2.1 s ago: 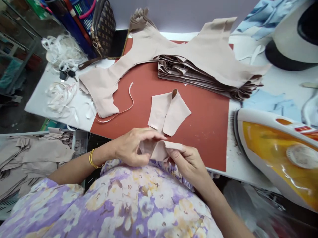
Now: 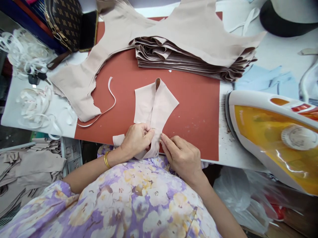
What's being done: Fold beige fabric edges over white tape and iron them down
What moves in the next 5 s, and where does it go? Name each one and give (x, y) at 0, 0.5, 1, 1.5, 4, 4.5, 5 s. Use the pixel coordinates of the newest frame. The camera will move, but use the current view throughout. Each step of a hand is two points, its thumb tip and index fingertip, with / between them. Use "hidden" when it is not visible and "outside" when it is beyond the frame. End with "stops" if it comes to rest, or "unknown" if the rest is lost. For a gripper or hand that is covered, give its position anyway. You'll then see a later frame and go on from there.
yellow and white iron: (278, 136) (278, 136) (278, 136) (278, 136) hidden (201, 145) (194, 143)
folded beige fabric piece: (154, 118) (154, 118) (153, 118) (152, 118) (147, 122) (151, 110) (144, 119)
left hand: (154, 130)/(151, 137) (154, 131)/(151, 138) (148, 133)/(146, 138) (149, 132)/(146, 139) (134, 129)/(133, 118) (162, 138)/(159, 130) (134, 151)/(134, 139)
right hand: (164, 142)/(162, 135) (165, 140)/(162, 133) (162, 137)/(162, 135) (158, 134)/(162, 134) unknown

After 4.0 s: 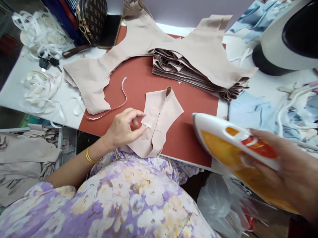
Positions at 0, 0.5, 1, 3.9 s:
yellow and white iron: hidden (197, 150) (190, 148) (189, 146)
folded beige fabric piece: (157, 123) (159, 113) (154, 120) (157, 120)
left hand: (144, 127)/(144, 117) (167, 140)/(164, 132) (140, 149)/(142, 137) (147, 126)/(141, 128)

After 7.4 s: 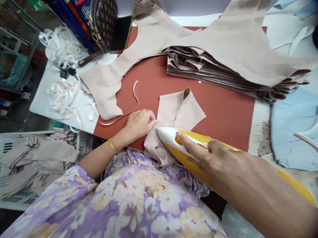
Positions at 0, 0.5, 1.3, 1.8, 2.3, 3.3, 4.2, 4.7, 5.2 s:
yellow and white iron: hidden (194, 150) (181, 147) (182, 147) (184, 147) (184, 143) (185, 141) (244, 161) outside
folded beige fabric piece: (171, 120) (170, 120) (173, 116) (173, 116) (173, 116) (173, 116) (173, 116) (167, 132) (174, 128)
left hand: (155, 121)/(152, 122) (155, 120)/(153, 122) (162, 137)/(162, 124) (162, 137)/(159, 126) (161, 136)/(159, 125) (164, 129)/(161, 120) (165, 127)/(163, 117) (162, 112)/(163, 106) (161, 130)/(164, 124)

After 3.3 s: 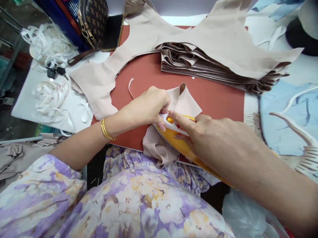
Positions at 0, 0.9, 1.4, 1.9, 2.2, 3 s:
yellow and white iron: (186, 137) (187, 135) (249, 152) outside stops
folded beige fabric piece: (176, 107) (176, 107) (166, 129) (172, 125) (171, 124) (167, 129)
left hand: (162, 126)/(159, 117) (163, 124)/(161, 114) (160, 108)/(160, 102) (159, 127)/(161, 122) (157, 126)/(161, 123) (152, 119)/(154, 122)
right hand: (186, 133)/(176, 117) (191, 132)/(176, 113) (234, 126)/(213, 109) (237, 136)/(234, 123) (172, 134)/(172, 132) (180, 136)/(175, 135)

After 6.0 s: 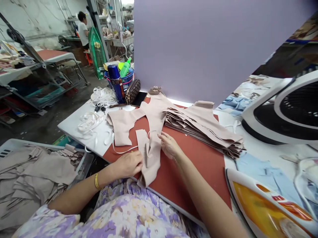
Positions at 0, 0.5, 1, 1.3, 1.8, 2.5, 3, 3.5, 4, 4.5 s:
beige fabric garment piece: (152, 145) (151, 146) (152, 149) (152, 145) (153, 156) (160, 164) (167, 162) (171, 170) (172, 162) (167, 163)
left hand: (142, 163)/(141, 165) (140, 166)/(140, 169) (148, 178)/(149, 170) (155, 157)/(155, 156) (148, 201)/(149, 200) (143, 133)/(144, 134) (153, 128)/(151, 128) (178, 165)/(176, 161) (166, 205)/(173, 204) (149, 138)/(147, 137)
right hand: (156, 132)/(156, 132) (155, 150)/(157, 142) (170, 149)/(167, 148) (167, 132)/(168, 129) (171, 126)/(169, 124) (209, 158)/(208, 153) (199, 162)/(205, 168) (181, 172)/(183, 167) (187, 176)/(181, 172) (189, 185)/(186, 176)

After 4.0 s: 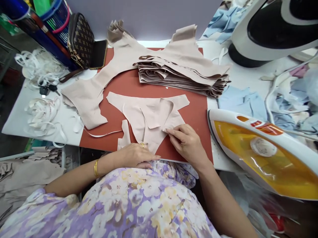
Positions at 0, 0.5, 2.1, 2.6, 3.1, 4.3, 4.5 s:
yellow and white iron: (258, 149) (258, 149) (258, 149) hidden hidden (196, 160) (194, 161)
beige fabric garment piece: (154, 126) (148, 129) (164, 122) (165, 124) (166, 125) (161, 125) (162, 124)
white tape strip: (107, 134) (107, 134) (117, 124) (117, 124) (117, 123) (115, 124) (114, 126)
left hand: (154, 168)/(161, 162) (124, 108)/(122, 108) (164, 134)/(163, 139) (163, 135)/(161, 138) (163, 134)/(162, 138) (154, 131)/(153, 133) (154, 129)/(154, 129)
right hand: (171, 133)/(164, 131) (172, 141)/(168, 135) (209, 146)/(209, 140) unknown

